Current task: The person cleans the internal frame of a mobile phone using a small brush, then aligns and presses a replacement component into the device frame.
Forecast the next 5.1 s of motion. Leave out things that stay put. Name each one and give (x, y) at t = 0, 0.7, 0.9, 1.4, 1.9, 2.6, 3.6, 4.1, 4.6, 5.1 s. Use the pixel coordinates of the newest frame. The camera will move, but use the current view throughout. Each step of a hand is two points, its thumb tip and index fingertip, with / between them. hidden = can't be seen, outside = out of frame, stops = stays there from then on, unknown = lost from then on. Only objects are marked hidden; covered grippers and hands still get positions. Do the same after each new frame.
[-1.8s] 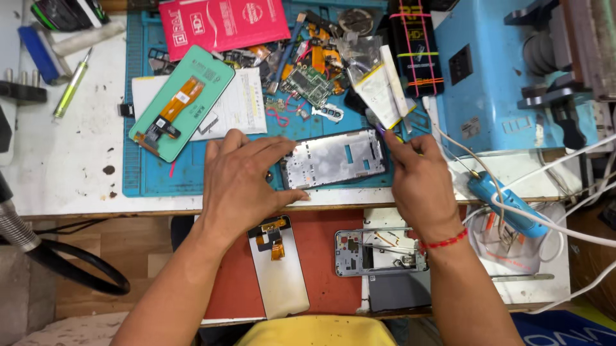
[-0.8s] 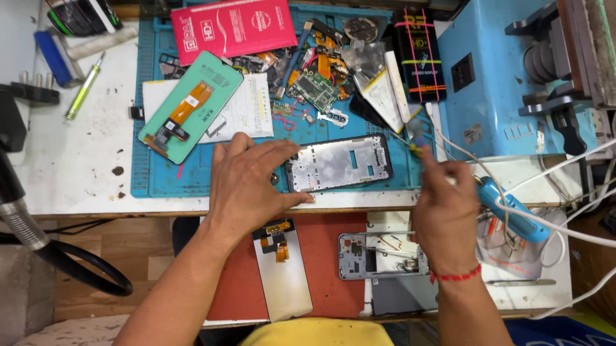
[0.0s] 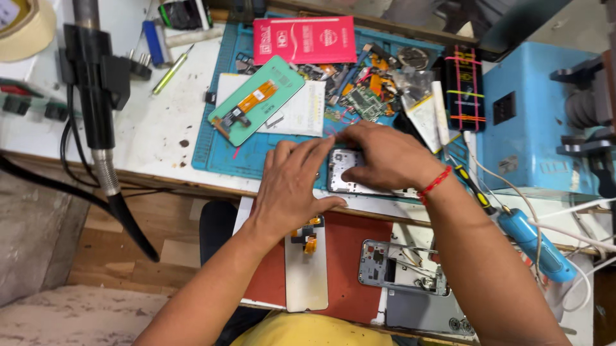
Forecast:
purple and green toothbrush: (448, 190) (442, 217) stops
black phone frame with metal plate: (371, 175) (377, 186) (381, 186) (365, 248) (361, 257) (363, 213) (363, 266) (366, 268) (356, 256) (354, 246)
phone motherboard with copper patches: hidden hidden hidden hidden hidden hidden (375, 236) (378, 241) (359, 215) (353, 207)
left hand: (341, 208)/(330, 137) (318, 240)/(306, 210) (337, 226)/(321, 182) (358, 217)/(361, 209) (356, 221)/(353, 204) (355, 222)/(358, 180) (371, 246)/(376, 229) (373, 249)/(377, 232) (347, 220)/(361, 212) (341, 215)/(354, 207)
right hand: (348, 178)/(341, 140) (346, 189)/(353, 152) (364, 178)/(378, 161) (384, 213)/(381, 197) (383, 222)/(386, 213) (370, 233)/(382, 204) (392, 227)/(388, 218) (395, 233)/(390, 224) (397, 235)/(389, 212) (388, 238)/(386, 221)

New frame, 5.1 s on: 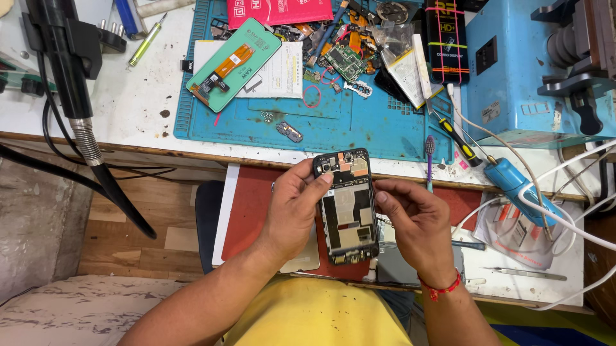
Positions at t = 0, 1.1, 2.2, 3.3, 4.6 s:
black phone frame with metal plate: (346, 207) (343, 257) (349, 245) (344, 238) (339, 201)
phone motherboard with copper patches: (344, 168) (360, 221) (369, 204) (364, 202) (361, 176)
left hand: (330, 174)/(343, 166) (350, 245)/(360, 216) (352, 237)/(357, 210) (350, 226)/(354, 201) (335, 182)/(344, 168)
right hand: (381, 197)/(378, 182) (360, 237)/(353, 199) (365, 222)/(362, 186) (359, 220)/(366, 180) (378, 191)/(380, 183)

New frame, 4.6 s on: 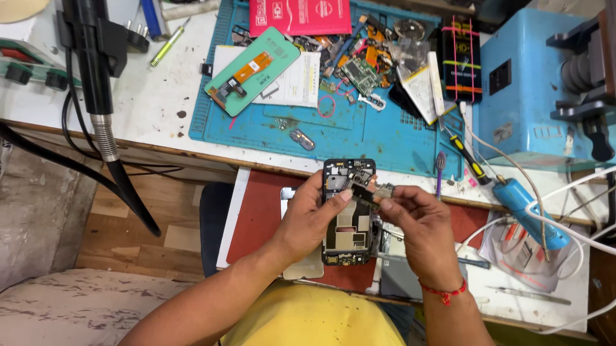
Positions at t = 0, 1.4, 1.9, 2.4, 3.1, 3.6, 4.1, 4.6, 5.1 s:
black phone frame with metal plate: (348, 213) (345, 215) (349, 234) (352, 227) (378, 251) (389, 254) (356, 232) (353, 225) (355, 225)
phone motherboard with copper patches: (370, 188) (367, 206) (407, 183) (364, 197) (435, 234) (421, 224) (408, 214) (374, 210) (367, 203)
left hand: (346, 194)/(354, 181) (337, 195)/(349, 182) (339, 199)/(355, 188) (342, 215)/(358, 194) (362, 232)/(362, 205) (371, 241)/(372, 214) (341, 202)/(346, 178) (340, 201)/(352, 179) (337, 202)/(365, 190)
right hand: (386, 205)/(388, 196) (386, 216)/(389, 217) (430, 202)/(434, 197) (393, 207)/(399, 195) (475, 233)/(493, 223) (456, 235)/(470, 218) (429, 221)/(443, 201) (401, 217)/(414, 203) (390, 208)/(399, 196)

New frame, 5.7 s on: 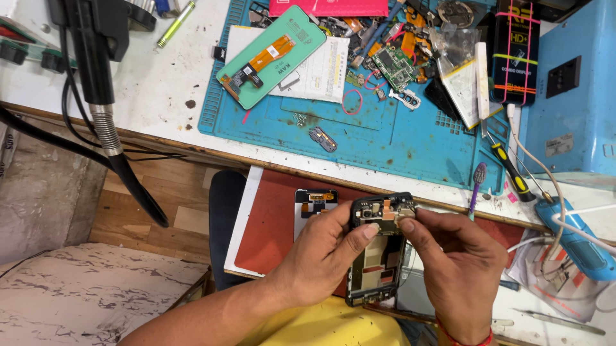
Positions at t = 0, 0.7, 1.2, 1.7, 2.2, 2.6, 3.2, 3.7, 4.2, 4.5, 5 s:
black phone frame with metal plate: (377, 251) (372, 246) (368, 258) (365, 263) (366, 265) (352, 253) (362, 255) (360, 271) (359, 274) (360, 277) (363, 268)
phone motherboard with copper patches: (385, 215) (374, 215) (377, 228) (377, 235) (374, 234) (363, 211) (374, 212) (381, 238) (384, 242) (388, 246) (384, 232)
left hand: (374, 228)/(388, 218) (366, 224)/(377, 221) (374, 235)/(372, 237) (379, 241)/(372, 244) (380, 240)/(373, 242) (365, 213)/(369, 209) (349, 220)/(370, 201) (360, 252)/(380, 219) (361, 259)/(381, 230) (365, 262)/(384, 240) (358, 245)/(378, 219)
right hand: (411, 227)/(419, 213) (402, 221)/(413, 205) (413, 228)/(403, 214) (408, 224)/(396, 212) (395, 227)/(392, 212) (407, 222)/(402, 205) (393, 235)/(411, 195) (387, 253)/(391, 216) (380, 257)/(391, 223) (382, 263)/(396, 224) (381, 250)/(394, 222)

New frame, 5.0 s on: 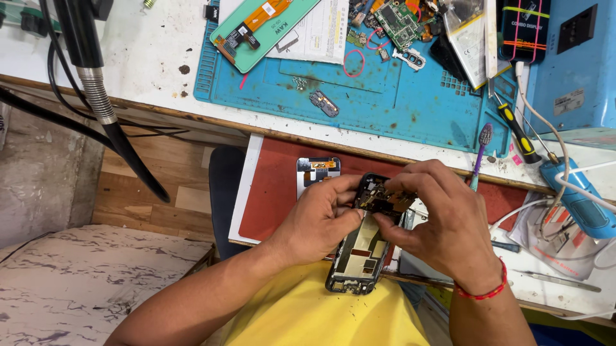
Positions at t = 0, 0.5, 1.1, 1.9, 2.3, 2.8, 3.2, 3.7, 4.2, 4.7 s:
black phone frame with metal plate: (363, 235) (367, 221) (369, 219) (367, 219) (366, 219) (367, 221) (368, 220) (372, 224) (372, 222) (372, 227)
phone motherboard with copper patches: (384, 198) (382, 182) (384, 185) (378, 180) (377, 177) (376, 178) (377, 179) (379, 180) (378, 178) (381, 189)
left hand: (358, 213)/(377, 186) (358, 200)/(376, 169) (357, 199)/(375, 170) (354, 198)/(371, 171) (355, 198)/(370, 167) (355, 200)/(370, 168) (352, 201)/(371, 168) (352, 203)/(374, 166) (358, 189)/(375, 178) (361, 198)/(377, 186)
right hand: (381, 216)/(394, 186) (390, 205)/(411, 173) (418, 193)/(423, 174) (399, 200)/(405, 184) (395, 201)/(398, 185) (394, 209)/(385, 181) (398, 210)/(388, 184) (410, 211)/(398, 188) (403, 207)/(392, 186) (408, 203)/(409, 180)

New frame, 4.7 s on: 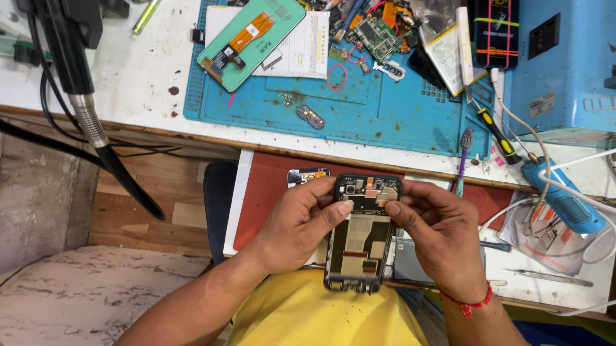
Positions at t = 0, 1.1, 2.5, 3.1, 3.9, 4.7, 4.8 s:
phone motherboard with copper patches: (369, 196) (360, 199) (364, 201) (360, 199) (358, 208) (366, 218) (367, 218)
left hand: (348, 206)/(364, 194) (347, 229)/(358, 199) (344, 221)/(353, 197) (349, 220)/(356, 204) (347, 216)/(352, 219) (361, 226)/(350, 232) (363, 227)/(357, 231)
right hand: (395, 209)/(396, 186) (380, 219)/(387, 192) (391, 201)/(392, 184) (384, 201)/(387, 187) (381, 213)/(381, 197) (391, 212)/(382, 201) (382, 211)/(380, 206)

